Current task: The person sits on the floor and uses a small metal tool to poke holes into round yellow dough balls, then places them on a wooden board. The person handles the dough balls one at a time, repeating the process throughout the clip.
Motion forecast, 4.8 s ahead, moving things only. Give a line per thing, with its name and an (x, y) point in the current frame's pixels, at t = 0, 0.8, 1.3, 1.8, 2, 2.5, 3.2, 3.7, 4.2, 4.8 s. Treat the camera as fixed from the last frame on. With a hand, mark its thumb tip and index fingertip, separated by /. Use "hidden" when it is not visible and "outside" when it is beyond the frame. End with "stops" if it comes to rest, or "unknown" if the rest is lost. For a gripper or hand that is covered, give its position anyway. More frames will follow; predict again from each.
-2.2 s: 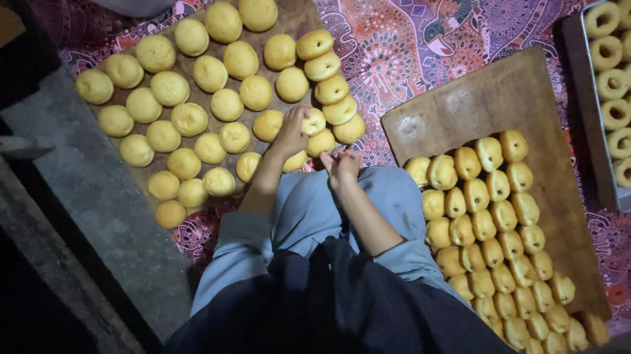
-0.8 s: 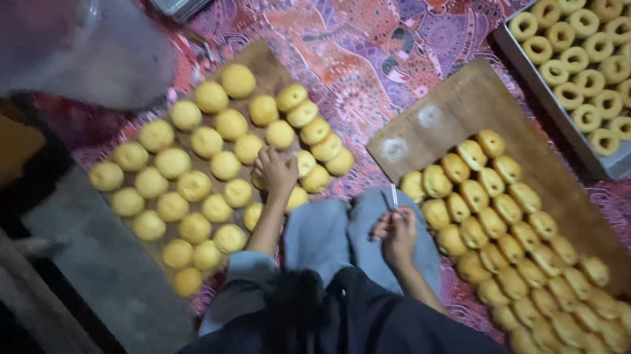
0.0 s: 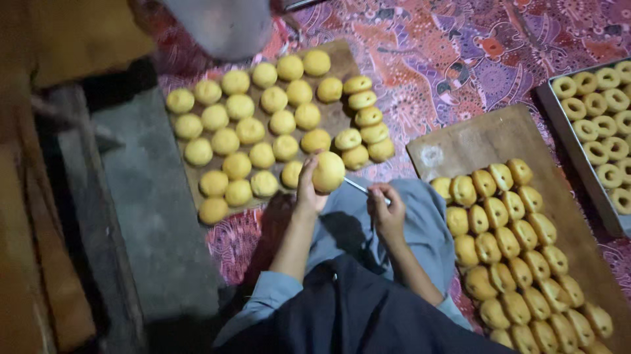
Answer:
small metal poking tool: (359, 187) (397, 252) hidden hidden hidden (405, 208) (391, 198) (375, 221) hidden hidden
round yellow dough ball: (327, 172) (374, 253) (367, 248) (368, 213) (346, 164) (340, 132) stops
round yellow dough ball: (329, 89) (329, 89) (329, 89) (329, 89) (329, 89) (329, 89) (322, 131) (349, 202) (370, 238) (368, 220)
left hand: (314, 162)/(321, 153) (376, 230)/(382, 226) (366, 222)/(372, 220) (376, 234)/(368, 197) (350, 180)/(347, 150) (337, 139)/(339, 120) (315, 122)/(310, 117) (339, 187)/(343, 181) (376, 218)/(380, 213) (360, 205)/(364, 203)
right hand: (376, 191)/(371, 192) (404, 232)/(402, 243) (376, 225)/(379, 236) (381, 197)/(387, 205) (427, 183)/(425, 191) (401, 199)/(402, 204) (398, 193)/(398, 197) (389, 214)/(392, 220) (390, 224)/(390, 234) (381, 204)/(384, 213)

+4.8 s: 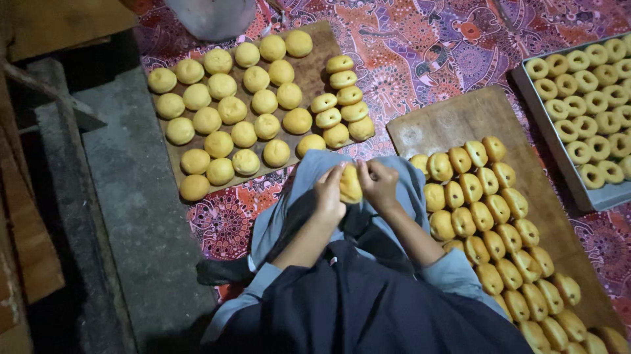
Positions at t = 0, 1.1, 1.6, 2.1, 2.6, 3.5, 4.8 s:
small metal poking tool: hidden (376, 160) (374, 161) (376, 160) (375, 156) (357, 168) hidden
round yellow dough ball: (349, 184) (318, 88) (315, 83) (314, 87) stops
round yellow dough ball: (298, 43) (298, 43) (298, 43) (298, 43) (298, 40) (317, 154) (341, 188)
left hand: (340, 165)/(345, 165) (312, 94)/(318, 73) (328, 95)/(300, 77) (318, 93)/(307, 87) (307, 49)/(285, 33) (299, 145)/(303, 132) (330, 169)/(337, 166)
right hand: (360, 162)/(363, 172) (384, 151)/(386, 158) (384, 153)/(386, 160) (384, 154)/(386, 161) (385, 151)/(387, 158) (375, 173)/(375, 173) (355, 169)/(358, 178)

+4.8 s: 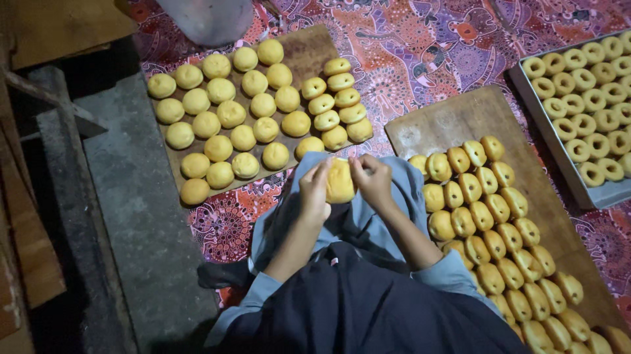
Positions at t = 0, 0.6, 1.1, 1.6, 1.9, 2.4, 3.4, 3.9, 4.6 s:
small metal poking tool: hidden hidden (360, 170) (359, 167) (359, 169) (333, 169) hidden hidden hidden
round yellow dough ball: (338, 181) (338, 155) (306, 65) stops
round yellow dough ball: (310, 148) (310, 148) (310, 148) (310, 148) (310, 148) (297, 162) (329, 200) (333, 191) (309, 140)
left hand: (327, 162)/(334, 159) (339, 178)/(334, 140) (298, 79)/(304, 61) (295, 101)/(292, 94) (317, 152)/(300, 141) (281, 152)/(289, 146) (328, 176)/(333, 174) (326, 173)/(329, 171) (314, 153)/(305, 124)
right hand: (352, 161)/(355, 170) (356, 141)/(360, 146) (368, 166)/(370, 170) (367, 162)/(370, 167) (367, 162)/(369, 167) (346, 172)/(345, 172) (344, 180)/(347, 187) (338, 171)/(344, 180) (398, 144)/(400, 151)

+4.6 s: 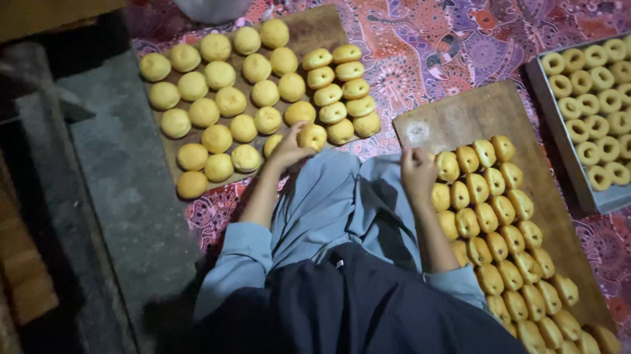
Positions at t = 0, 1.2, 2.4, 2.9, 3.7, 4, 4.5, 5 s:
small metal poking tool: hidden (377, 176) (355, 194) hidden hidden hidden hidden hidden
round yellow dough ball: (300, 114) (299, 114) (333, 188) (342, 191) (346, 193) (343, 197) (336, 197) (339, 184)
left hand: (316, 153)/(307, 121) (304, 120)/(288, 104) (326, 169)/(327, 161) (332, 176)/(330, 167) (341, 180)/(337, 170) (340, 179)/(340, 173) (326, 173)/(334, 171) (349, 205)/(334, 169)
right hand: (406, 148)/(407, 155) (389, 168)/(392, 178) (367, 175)/(363, 187) (366, 183)/(365, 189) (368, 180)/(369, 188) (363, 187)/(362, 199) (352, 182)/(351, 192) (357, 167)/(353, 176)

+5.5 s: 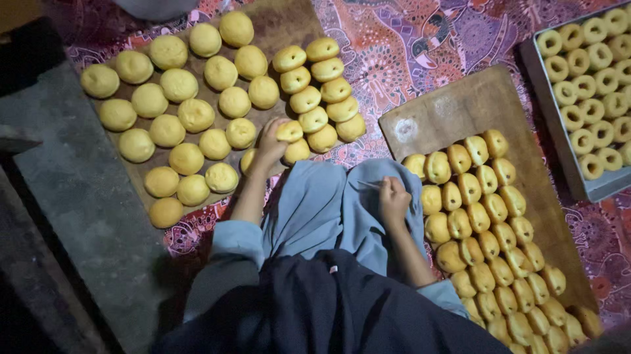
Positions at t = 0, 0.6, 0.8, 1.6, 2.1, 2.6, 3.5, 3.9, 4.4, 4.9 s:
small metal poking tool: (371, 185) (363, 183) (364, 184) (360, 183) (354, 181) (338, 231) (354, 235) (357, 221) (359, 205) (365, 203)
round yellow dough ball: (263, 92) (263, 92) (263, 92) (263, 93) (278, 151) (317, 224) (334, 236) (331, 238) (299, 194) (279, 125)
left hand: (286, 139)/(287, 119) (304, 153)/(276, 124) (302, 156)/(276, 128) (268, 95)/(237, 82) (256, 139)/(265, 130) (304, 206)/(309, 192) (321, 219)/(326, 211) (325, 217)/(329, 208) (309, 209)/(296, 175) (280, 133)/(278, 113)
right hand: (386, 178)/(385, 181) (376, 175)/(377, 181) (375, 175)/(377, 183) (372, 175)/(374, 183) (366, 177)/(364, 178) (357, 227)/(362, 231) (364, 226)/(365, 235) (344, 221)/(346, 226) (377, 193)/(374, 197) (378, 198)/(379, 203)

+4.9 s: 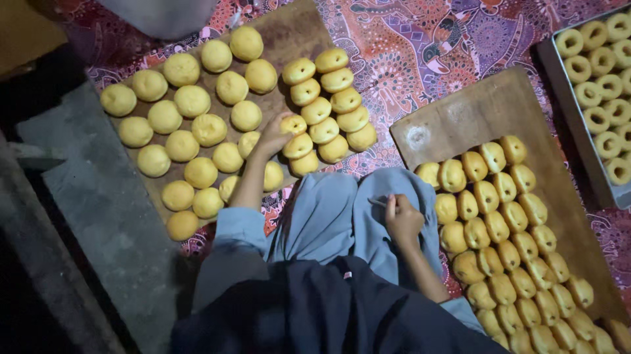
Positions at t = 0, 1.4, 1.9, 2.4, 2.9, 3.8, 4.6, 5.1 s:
small metal poking tool: (379, 203) (336, 229) (361, 253) hidden hidden hidden (367, 184) (341, 190)
round yellow dough ball: (261, 76) (304, 215) (339, 252) (347, 253) (347, 244) (335, 236) (280, 108) (283, 104)
left hand: (293, 134)/(291, 114) (280, 207)/(289, 187) (331, 237)/(333, 220) (336, 238)/(334, 220) (331, 219)/(340, 211) (350, 240)/(333, 205) (274, 111)/(272, 98) (256, 64)/(233, 50)
right hand: (391, 197)/(393, 202) (355, 234)/(356, 233) (370, 241)/(369, 248) (372, 242)/(374, 252) (369, 237)/(370, 239) (356, 208)/(360, 219) (385, 172)/(384, 179) (356, 181)/(355, 186)

